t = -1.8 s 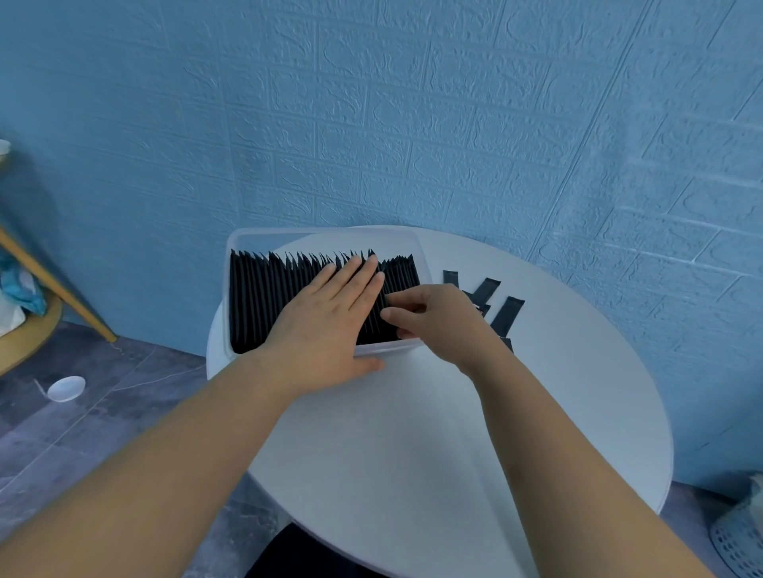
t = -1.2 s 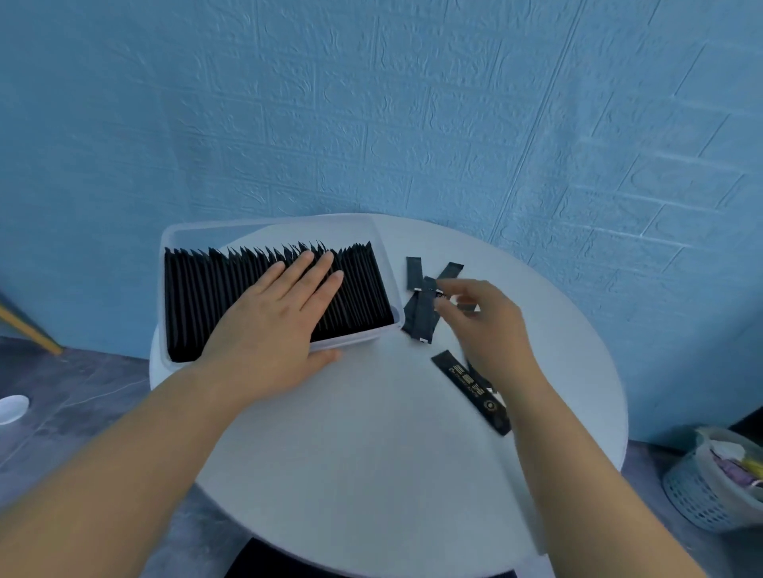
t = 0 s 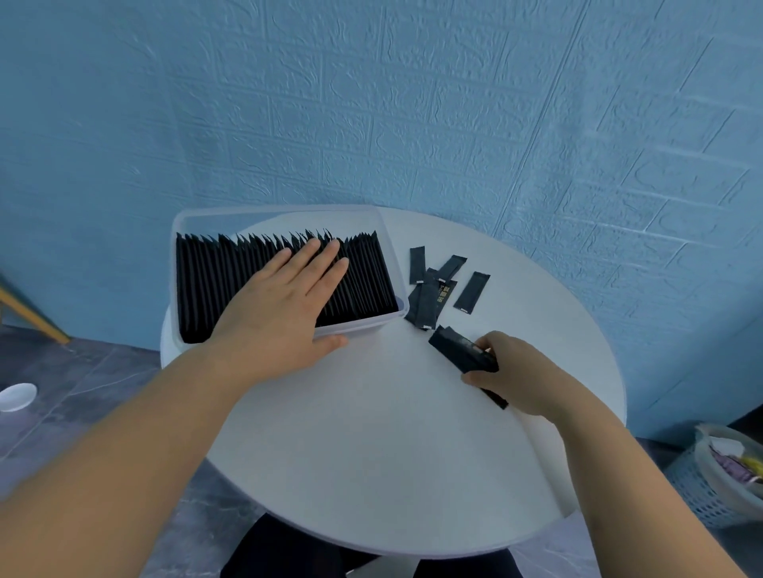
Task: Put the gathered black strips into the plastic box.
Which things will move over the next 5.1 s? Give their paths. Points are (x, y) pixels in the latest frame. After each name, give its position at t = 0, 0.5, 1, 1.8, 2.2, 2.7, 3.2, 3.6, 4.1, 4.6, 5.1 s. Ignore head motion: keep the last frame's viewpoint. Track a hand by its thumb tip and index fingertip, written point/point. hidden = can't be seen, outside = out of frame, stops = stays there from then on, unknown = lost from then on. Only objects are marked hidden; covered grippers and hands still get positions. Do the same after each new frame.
small bunch of black strips: (470, 364) (410, 236) (365, 259) (368, 263) hidden hidden hidden hidden hidden hidden hidden
bunch of black strips with gold print: (447, 291) (447, 291) (447, 291) (447, 291) (447, 291) (447, 291) (447, 291) (455, 275) (453, 299) (467, 359) (468, 361)
left hand: (353, 325)/(344, 244) (341, 333)/(329, 264) (342, 330)/(328, 264) (341, 333)/(335, 266) (342, 335)/(335, 266) (346, 345)/(343, 269) (337, 326)/(331, 269) (339, 311)/(322, 264) (342, 314)/(324, 267) (335, 328)/(328, 271) (335, 329)/(327, 276)
right hand: (464, 370)/(473, 359) (388, 246)/(398, 259) (360, 261)/(368, 281) (355, 244)/(362, 222) (354, 284)/(357, 268) (347, 308)/(358, 307) (422, 271)/(424, 263) (403, 302)/(401, 283) (422, 286)/(451, 270) (424, 335)/(412, 306) (430, 362)/(413, 336)

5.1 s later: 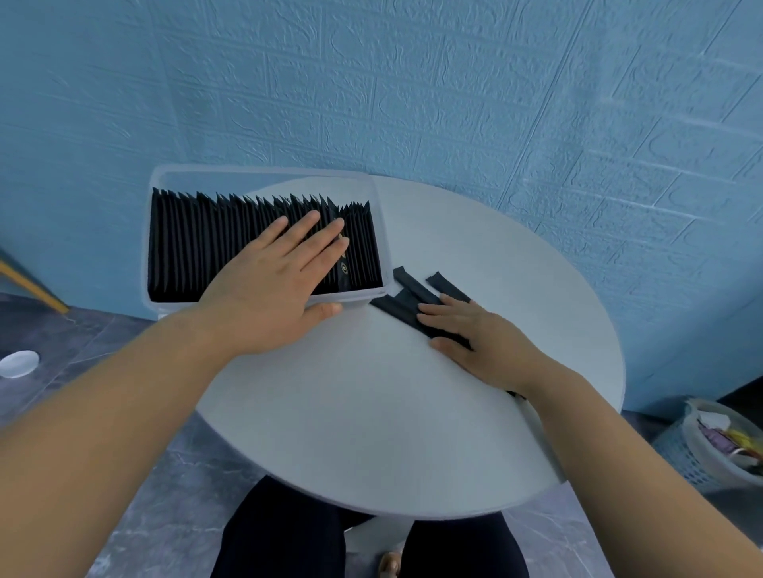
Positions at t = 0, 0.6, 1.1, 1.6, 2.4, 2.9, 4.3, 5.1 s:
bunch of black strips with gold print: (471, 334) (476, 327) (511, 312) (395, 205) (386, 225) (390, 228) (388, 241) (379, 227)
left hand: (336, 300)/(327, 246) (355, 288)/(357, 223) (369, 303)/(375, 227) (360, 301)/(352, 250) (362, 300)/(353, 243) (360, 300)/(356, 244) (359, 303)/(360, 239) (357, 304)/(357, 250)
right hand: (431, 335)/(415, 309) (462, 344)/(465, 322) (501, 300)/(507, 320) (390, 210)/(384, 210) (380, 245)/(388, 255) (382, 247)/(377, 245) (381, 251)/(396, 275) (375, 217)/(381, 208)

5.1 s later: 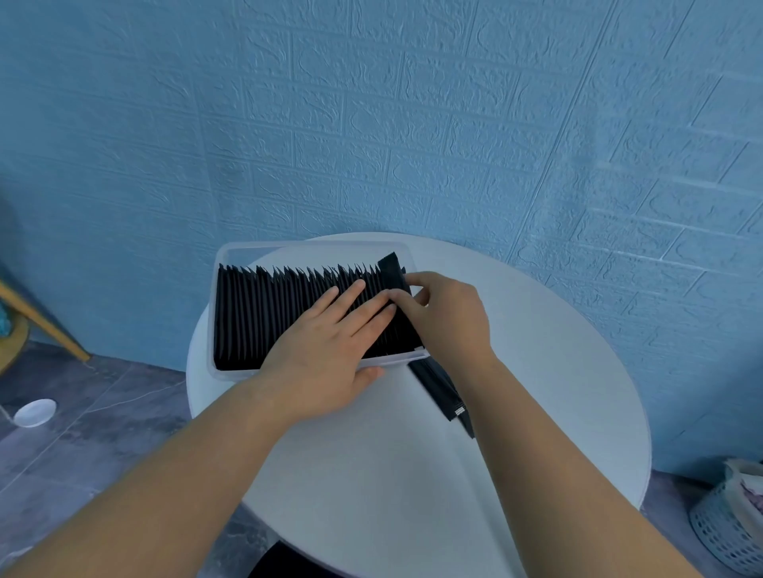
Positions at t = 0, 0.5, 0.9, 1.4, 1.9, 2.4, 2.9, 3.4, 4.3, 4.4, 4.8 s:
bunch of plain black strips: (441, 391) (441, 391) (441, 391) (441, 391) (456, 383) (497, 369) (492, 313) (437, 255) (428, 283) (429, 287) (438, 270)
left hand: (375, 363)/(375, 309) (376, 363)/(376, 308) (381, 369)/(381, 310) (383, 371)/(381, 313) (379, 356)/(376, 309) (376, 355)/(376, 306) (376, 359)/(376, 310) (376, 359)/(375, 313) (374, 360)/(381, 312) (375, 361)/(386, 317) (373, 361)/(382, 325)
right hand: (393, 281)/(398, 271) (403, 308)/(406, 306) (401, 318)/(409, 333) (399, 331)/(410, 352) (434, 359)/(468, 328) (481, 371)/(490, 348) (470, 311)/(472, 308) (422, 248)/(416, 248) (403, 296)/(425, 298) (404, 299)/(423, 303) (426, 263)/(419, 264)

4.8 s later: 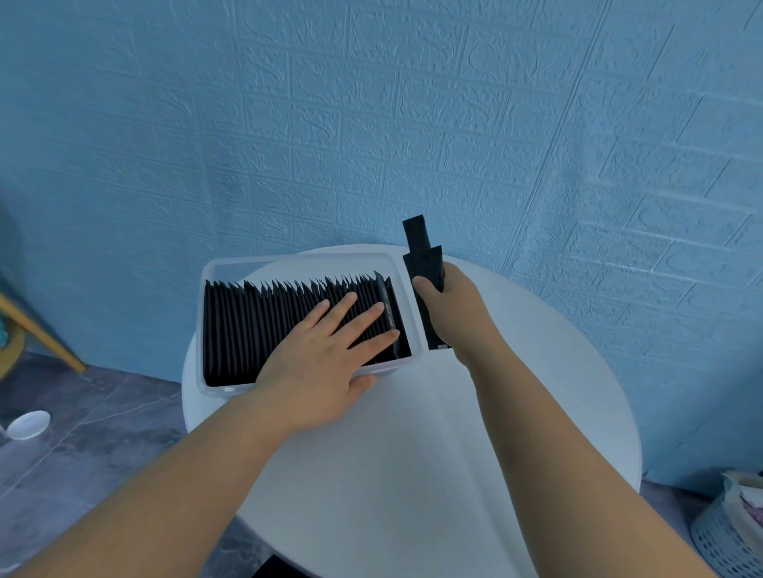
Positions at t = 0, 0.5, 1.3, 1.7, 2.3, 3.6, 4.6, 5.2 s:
clear plastic box of black strips: (306, 323) (306, 323) (306, 323) (306, 323) (306, 323) (306, 323) (365, 330) (371, 333)
bunch of plain black strips: (427, 282) (416, 296) (426, 291) (434, 289) (422, 327) (407, 309) hidden hidden
left hand: (366, 372)/(376, 336) (367, 374)/(378, 336) (366, 374)/(375, 338) (366, 378)/(373, 340) (379, 375)/(395, 318) (365, 384)/(379, 343) (442, 360)/(447, 314) (466, 376)/(461, 296)
right hand: (418, 275)/(412, 276) (408, 291)/(412, 280) (421, 276)/(417, 292) (424, 274)/(433, 291) (405, 307)/(424, 318) (404, 286)/(399, 261) (457, 351)/(452, 298) (462, 368)/(453, 301)

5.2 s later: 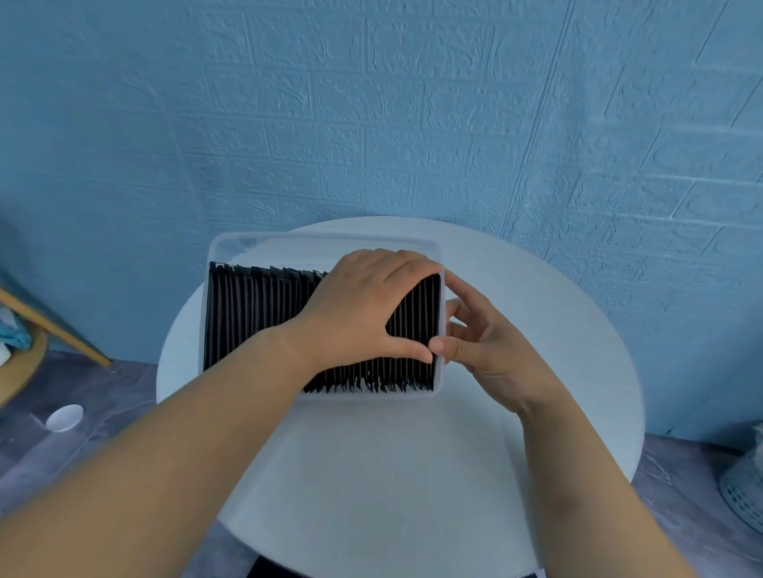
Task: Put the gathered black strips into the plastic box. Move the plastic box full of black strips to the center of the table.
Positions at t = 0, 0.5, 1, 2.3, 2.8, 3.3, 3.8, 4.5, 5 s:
clear plastic box of black strips: (323, 316) (318, 321) (319, 316) (395, 318) (391, 314) (388, 313) (395, 308) (417, 219) (420, 208)
left hand: (440, 353)/(436, 265) (431, 341)/(411, 265) (434, 373)/(434, 297) (359, 349)/(324, 281) (374, 350)/(329, 302) (353, 353)/(279, 280) (335, 367)/(321, 324) (375, 253)/(368, 228) (378, 236)/(368, 220)
right hand: (430, 346)/(427, 272) (429, 349)/(422, 287) (426, 339)/(421, 282) (491, 315)/(470, 300) (420, 281)/(411, 260) (440, 281)/(433, 253) (463, 380)/(467, 348) (463, 265)/(474, 244) (467, 242)/(471, 234)

